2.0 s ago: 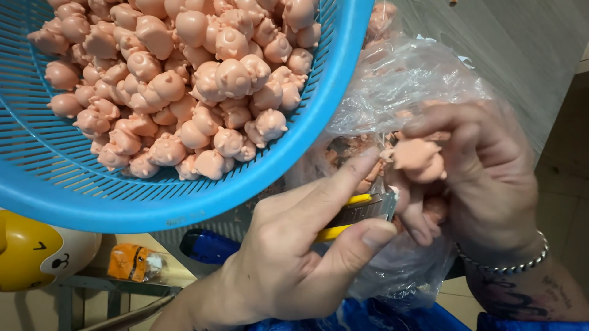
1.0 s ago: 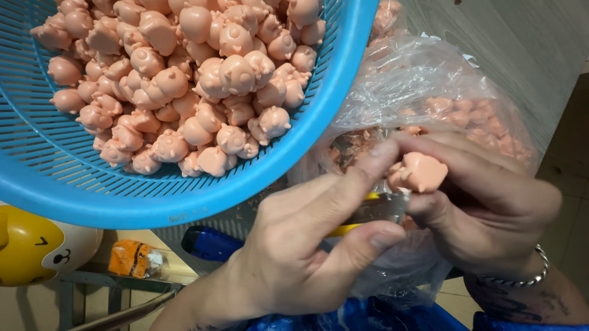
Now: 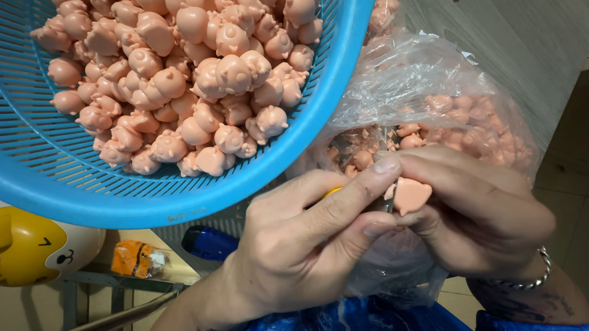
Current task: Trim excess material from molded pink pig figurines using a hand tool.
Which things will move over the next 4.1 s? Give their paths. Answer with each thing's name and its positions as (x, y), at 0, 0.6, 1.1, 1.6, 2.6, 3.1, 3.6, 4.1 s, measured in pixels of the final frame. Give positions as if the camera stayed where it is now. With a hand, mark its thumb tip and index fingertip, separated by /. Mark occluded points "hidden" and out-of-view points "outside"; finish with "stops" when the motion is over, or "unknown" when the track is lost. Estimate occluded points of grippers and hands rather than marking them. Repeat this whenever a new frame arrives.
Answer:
yellow utility knife: (368, 202) (374, 214) (377, 215) (379, 215) (381, 215) (379, 274) (339, 217) (356, 220)
pink pig figurine: (410, 195) (412, 178) (410, 181) (415, 181) (411, 188) (399, 135) hidden hidden
pink pig figurine: hidden hidden hidden hidden hidden hidden (392, 130) (395, 169)
left hand: (389, 223)/(390, 170) (396, 236)/(388, 155) (396, 234)/(389, 160) (401, 240)/(391, 154) (393, 239)/(392, 164) (404, 308)/(405, 196) (369, 235)/(356, 152) (377, 242)/(367, 148)
right hand: (400, 214)/(401, 163) (448, 174)/(404, 142) (445, 183)/(409, 151) (448, 188)/(419, 152) (437, 202)/(420, 164) (421, 144)/(401, 84) (431, 146)/(391, 20) (415, 188)/(417, 148)

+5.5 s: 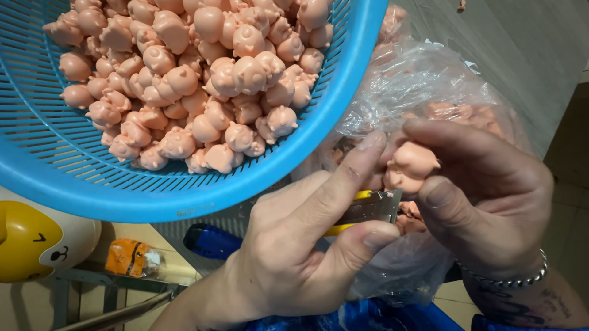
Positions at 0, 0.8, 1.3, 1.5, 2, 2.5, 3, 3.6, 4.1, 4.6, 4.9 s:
yellow utility knife: (366, 210) (376, 212) (379, 211) (370, 219) (380, 330) (348, 227) (360, 200) (354, 195) (358, 193) stops
clear plastic bag of figurines: (412, 154) (412, 154) (412, 154) (412, 154) (412, 154) (416, 169) (424, 174) (437, 178) (440, 182) (432, 178) (434, 179)
pink pig figurine: (411, 166) (410, 181) (408, 189) (408, 184) hidden hidden hidden hidden hidden hidden hidden
left hand: (391, 231)/(377, 146) (398, 231)/(386, 151) (393, 233)/(391, 157) (391, 246)/(388, 151) outside/(429, 258) (385, 248)/(388, 164) (383, 209)/(369, 124) (372, 205)/(348, 118) (376, 200)/(349, 116) stops
right hand: (429, 192)/(421, 131) (438, 194)/(416, 148) (435, 201)/(416, 153) (441, 195)/(411, 149) (397, 152)/(365, 126) (410, 231)/(404, 170) (373, 217)/(372, 180) (408, 237)/(417, 169) (417, 197)/(411, 183) (384, 246)/(391, 179) (378, 220)/(387, 183)

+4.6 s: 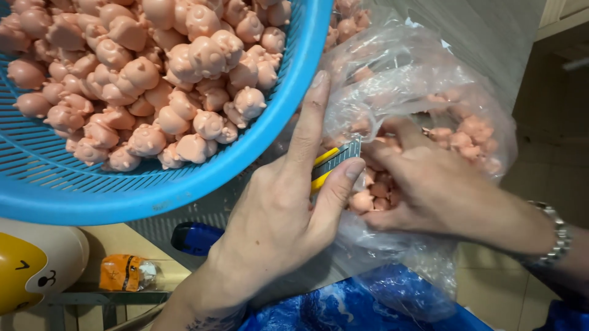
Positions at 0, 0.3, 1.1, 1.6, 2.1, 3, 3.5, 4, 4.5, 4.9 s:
yellow utility knife: (331, 163) (335, 162) (345, 186) (319, 196) (289, 212) (348, 195) (347, 204) (353, 205) (358, 208) (357, 211)
pink pig figurine: hidden hidden (397, 148) (373, 158) (357, 167) (382, 176) (394, 176) (392, 177) (392, 184) (389, 185)
left hand: (353, 169)/(311, 85) (353, 167)/(312, 83) (390, 199)/(335, 86) (352, 176)/(310, 104) (343, 176)/(264, 129) (372, 207)/(350, 130) (370, 221)/(353, 130) (376, 225)/(363, 139) (372, 229)/(370, 146) (373, 235)/(373, 148)
right hand: (372, 219)/(370, 152) (363, 195)/(366, 157) (430, 141)/(384, 129) (391, 172)/(369, 128) (372, 202)/(346, 160) (388, 207)/(377, 159) (403, 208)/(379, 154) (418, 186)/(385, 147) (416, 194)/(381, 157) (412, 192)/(382, 162)

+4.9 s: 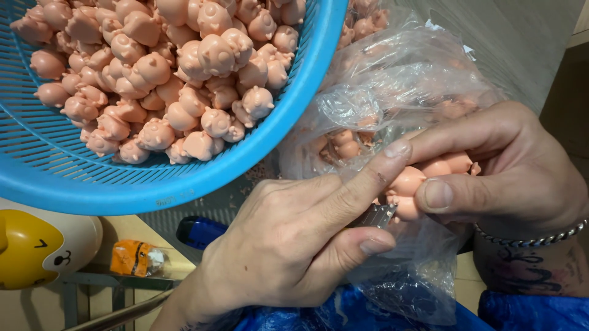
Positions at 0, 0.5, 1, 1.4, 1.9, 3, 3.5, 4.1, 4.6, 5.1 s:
yellow utility knife: (374, 217) (375, 219) (312, 227) (283, 230) (322, 208) (355, 195) (356, 199) (346, 195) (360, 199) (360, 203)
pink pig figurine: (406, 191) (403, 200) (395, 155) hidden hidden hidden hidden hidden hidden hidden
pink pig figurine: hidden hidden hidden (378, 91) (368, 169) (396, 173) (391, 177) (398, 164) (394, 165) (392, 170)
left hand: (389, 243)/(395, 153) (389, 240)/(402, 165) (341, 258)/(356, 132) (314, 231)/(326, 196) (368, 194)/(351, 139) (351, 199)/(369, 129) (367, 200)/(369, 135) (345, 197)/(351, 115) (356, 185)/(360, 112) (362, 187)/(361, 113)
right hand: (430, 200)/(401, 166) (428, 217)/(397, 171) (422, 171)/(384, 123) outside/(299, 27) (401, 165)/(365, 133) (383, 200)/(399, 149) (383, 202)/(395, 148) (415, 168)/(388, 130) (422, 167)/(405, 133) (422, 166)/(403, 142)

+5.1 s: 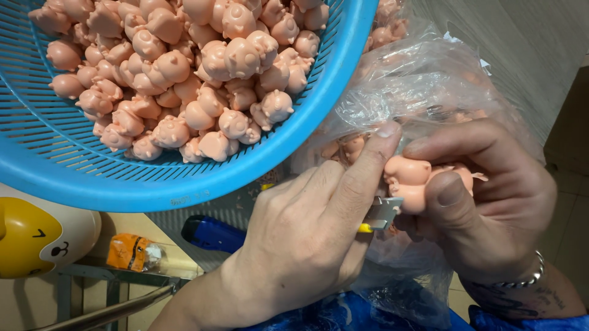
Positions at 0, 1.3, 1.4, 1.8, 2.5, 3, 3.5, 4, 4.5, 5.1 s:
yellow utility knife: (375, 215) (375, 220) (374, 221) (369, 216) (330, 206) (348, 194) (372, 200) (373, 190) (371, 187) (375, 196)
pink pig figurine: hidden hidden hidden hidden (398, 105) (424, 164) (428, 169) (414, 158) (416, 166) (417, 163)
left hand: (377, 198)/(384, 127) (374, 206)/(387, 135) (371, 208)/(389, 139) (364, 210)/(389, 132) (336, 240)/(366, 178) (375, 215)/(376, 144) (385, 221)/(387, 149) (383, 208)/(380, 146) (385, 206)/(386, 156) (388, 215)/(385, 146)
right hand: (439, 182)/(417, 156) (442, 192)/(418, 161) (439, 197)/(418, 165) (433, 193)/(411, 160) (440, 57)/(375, 69) (422, 171)/(402, 121) (475, 175)/(412, 130) (410, 183)/(383, 144) (409, 194)/(398, 147) (452, 156)/(397, 119)

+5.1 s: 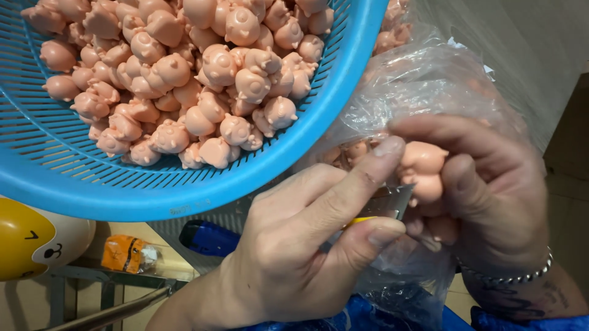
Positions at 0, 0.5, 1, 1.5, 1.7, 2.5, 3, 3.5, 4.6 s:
yellow utility knife: (382, 207) (386, 208) (383, 211) (388, 209) (361, 226) (363, 232) (367, 208) (383, 211) (392, 217)
pink pig figurine: (422, 171) (422, 173) (416, 179) (414, 183) (416, 177) hidden hidden hidden hidden
pink pig figurine: hidden hidden hidden hidden hidden (438, 152) (419, 162) (425, 187) (427, 181)
left hand: (395, 227)/(393, 157) (401, 228)/(398, 155) (397, 229)/(397, 155) (395, 229)/(396, 162) (388, 254)/(379, 152) (384, 259)/(392, 174) (389, 229)/(384, 147) (397, 231)/(402, 169) (406, 236)/(405, 156)
right hand: (460, 167)/(402, 126) (453, 169)/(416, 134) (441, 180)/(417, 137) (439, 185)/(420, 143) (444, 171)/(416, 135) (482, 85)/(403, 130) (414, 199)/(414, 126) (406, 223)/(411, 166) (460, 198)/(414, 146)

